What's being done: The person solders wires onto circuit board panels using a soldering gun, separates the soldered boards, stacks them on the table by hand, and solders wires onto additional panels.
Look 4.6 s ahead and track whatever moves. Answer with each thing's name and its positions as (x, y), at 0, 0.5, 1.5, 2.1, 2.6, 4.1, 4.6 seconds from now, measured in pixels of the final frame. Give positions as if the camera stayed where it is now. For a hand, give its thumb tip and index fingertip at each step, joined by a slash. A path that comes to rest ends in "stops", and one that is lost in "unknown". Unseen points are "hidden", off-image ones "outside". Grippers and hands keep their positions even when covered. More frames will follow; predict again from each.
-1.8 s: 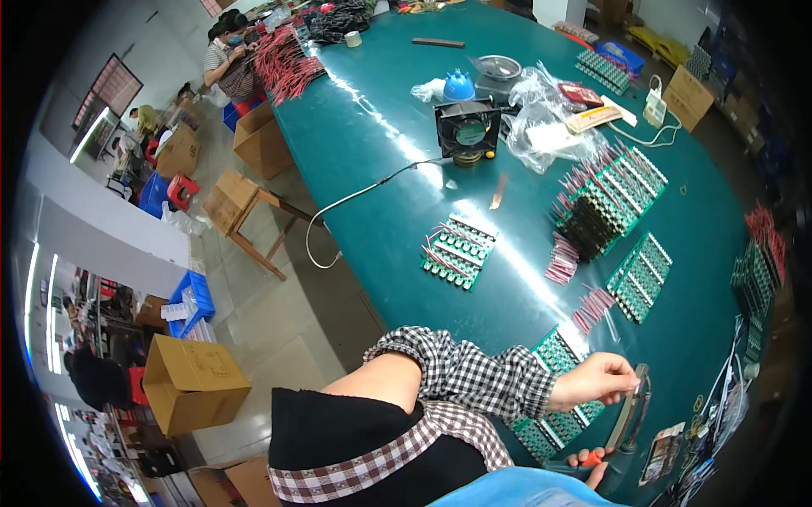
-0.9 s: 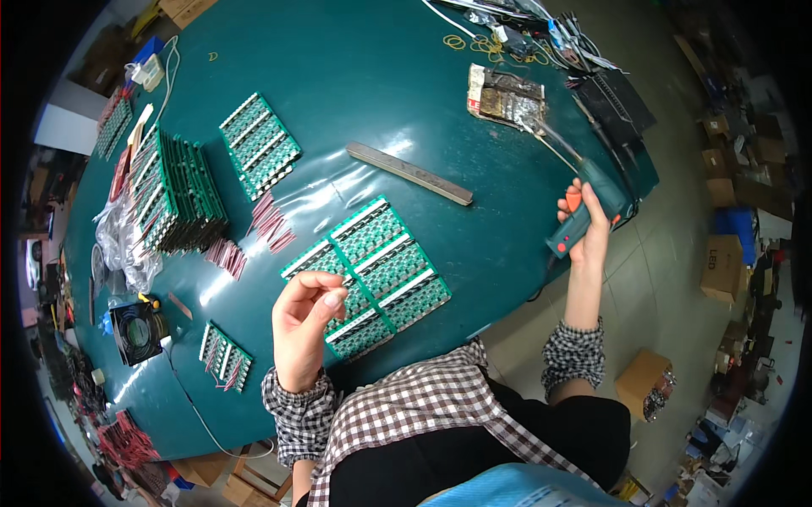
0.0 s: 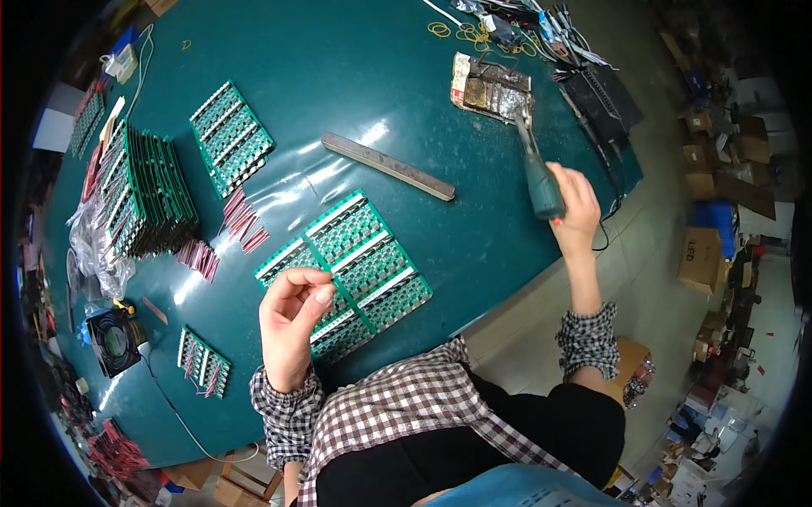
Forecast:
green soldering gun: (542, 184) (578, 177) (608, 209) (564, 178) (602, 210) (460, 214) (452, 232)
left hand: (324, 290)/(324, 281) (326, 290)/(325, 279) (336, 296)/(331, 279) (331, 296)/(328, 282) (334, 292)/(331, 280) (262, 242)/(256, 240) (255, 240)/(249, 239)
right hand: (558, 196)/(558, 165) (562, 186)/(568, 170) (592, 209)/(586, 199) (545, 183)/(565, 171) (580, 211)/(587, 202) (457, 234)/(439, 212) (447, 254)/(432, 228)

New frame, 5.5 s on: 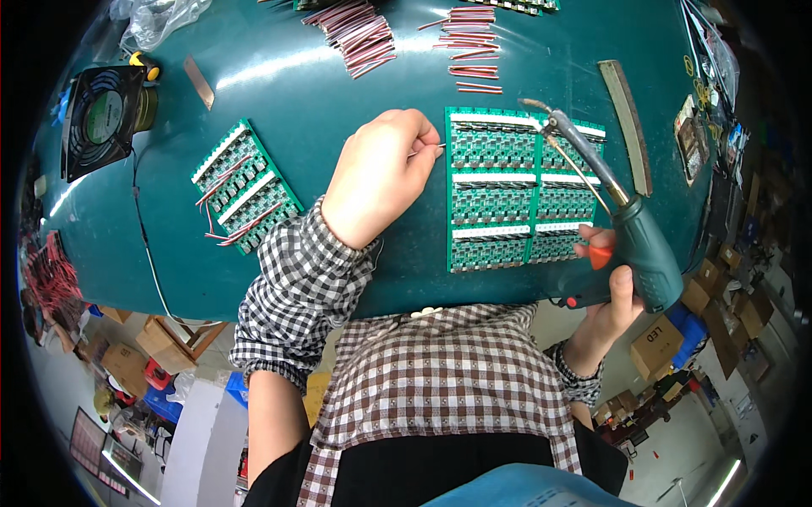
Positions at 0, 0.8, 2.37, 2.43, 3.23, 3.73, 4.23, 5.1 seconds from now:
green soldering gun: (641, 241) (631, 242) (591, 246) (591, 246) (583, 244) stops
right hand: (622, 270)/(622, 217) (629, 273)/(613, 222) (577, 272)/(565, 248) (575, 272)/(562, 248) (565, 271)/(558, 239) (565, 271)/(558, 241) (556, 276)/(556, 246) (559, 276)/(552, 257)

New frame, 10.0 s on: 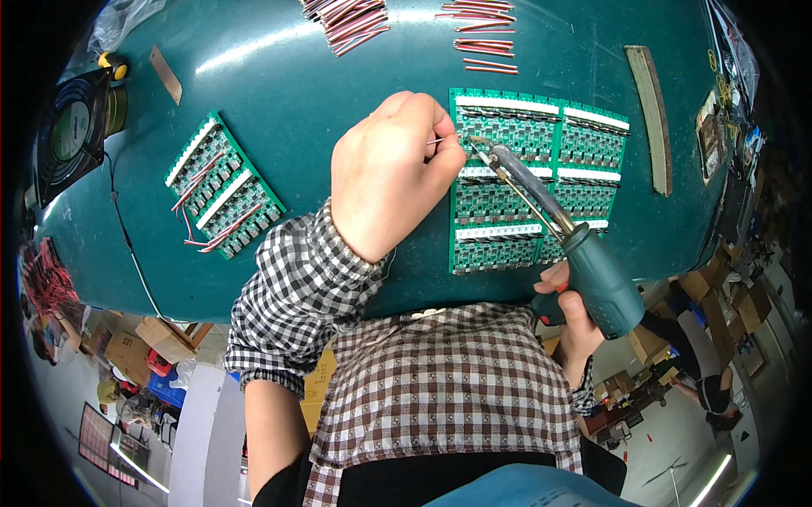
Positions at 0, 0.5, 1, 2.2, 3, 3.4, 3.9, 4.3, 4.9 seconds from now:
green soldering gun: (593, 264) (590, 262) (604, 264) (652, 256) (656, 231) (657, 219) (636, 262) (625, 252) (643, 247)
short red and white wire: hidden hidden hidden hidden hidden hidden (496, 151) (521, 159) (479, 153)
left hand: (440, 140)/(437, 131) (442, 140)/(435, 132) (441, 138)/(436, 133) (470, 70)/(462, 60) (417, 35)/(419, 25) (476, 138)/(495, 118) (495, 169)/(502, 134) (521, 151)/(534, 142) (478, 165)/(485, 133)
right hand: (564, 297)/(557, 270) (566, 292)/(557, 266) (581, 295)/(567, 264) (656, 281)/(628, 237) (642, 63)/(604, 46) (705, 201)/(682, 175) (632, 283)/(600, 243) (619, 278)/(584, 237) (645, 271)/(609, 232)

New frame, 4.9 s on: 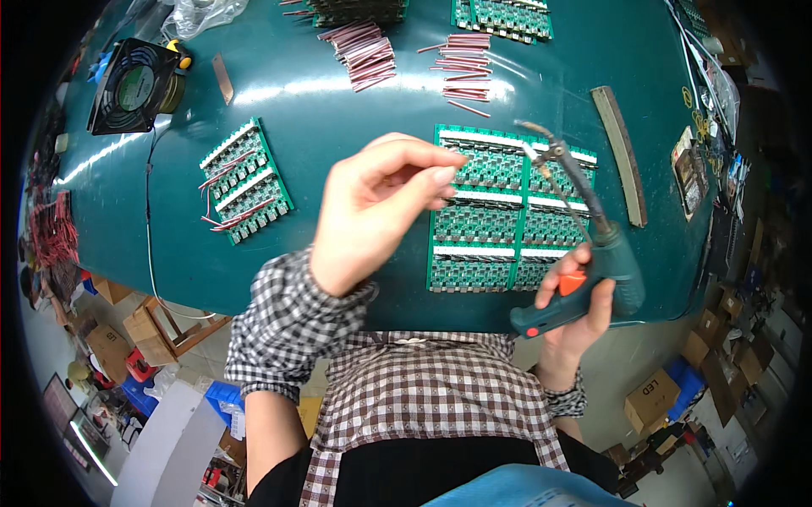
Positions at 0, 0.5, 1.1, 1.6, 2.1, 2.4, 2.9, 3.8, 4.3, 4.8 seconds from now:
green soldering gun: (612, 260) (618, 257) (615, 262) (611, 266) (600, 265) (596, 263) (585, 265) (581, 266) stops
short red and white wire: (449, 165) (431, 169) (436, 159) stops
left hand: (448, 172)/(456, 151) (430, 171)/(428, 167) (437, 160)/(427, 152) (441, 161)/(436, 158) stops
right hand: (615, 281)/(578, 251) (611, 284)/(588, 243) (604, 287)/(581, 248) (596, 292)/(581, 252) (585, 288)/(574, 251) (575, 288)/(568, 252) (559, 289)/(559, 256) (551, 292)/(554, 256) stops

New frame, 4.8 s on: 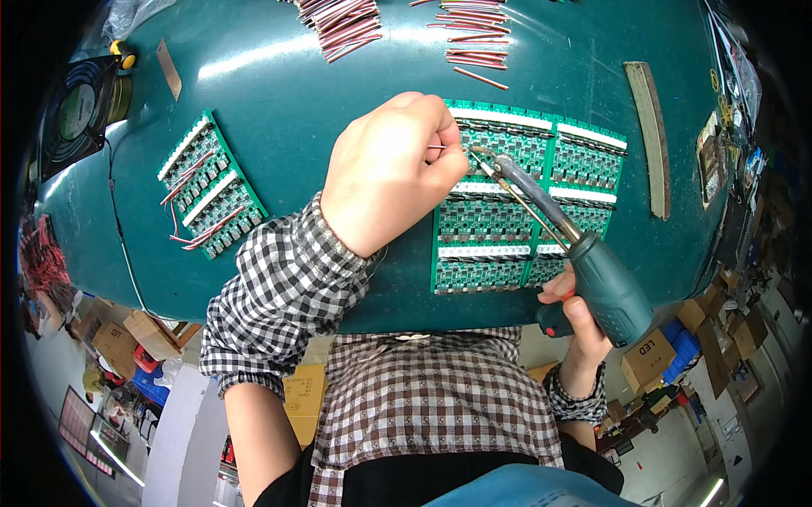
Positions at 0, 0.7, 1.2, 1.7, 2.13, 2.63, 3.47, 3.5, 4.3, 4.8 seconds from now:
right hand: (567, 304)/(571, 255) (574, 306)/(563, 275) (559, 308)/(566, 270) (550, 309)/(578, 256) (568, 303)/(560, 278) (570, 310)/(563, 279) (562, 309)/(562, 272) (563, 309)/(562, 271) (558, 311)/(567, 260) (567, 313)/(570, 267)

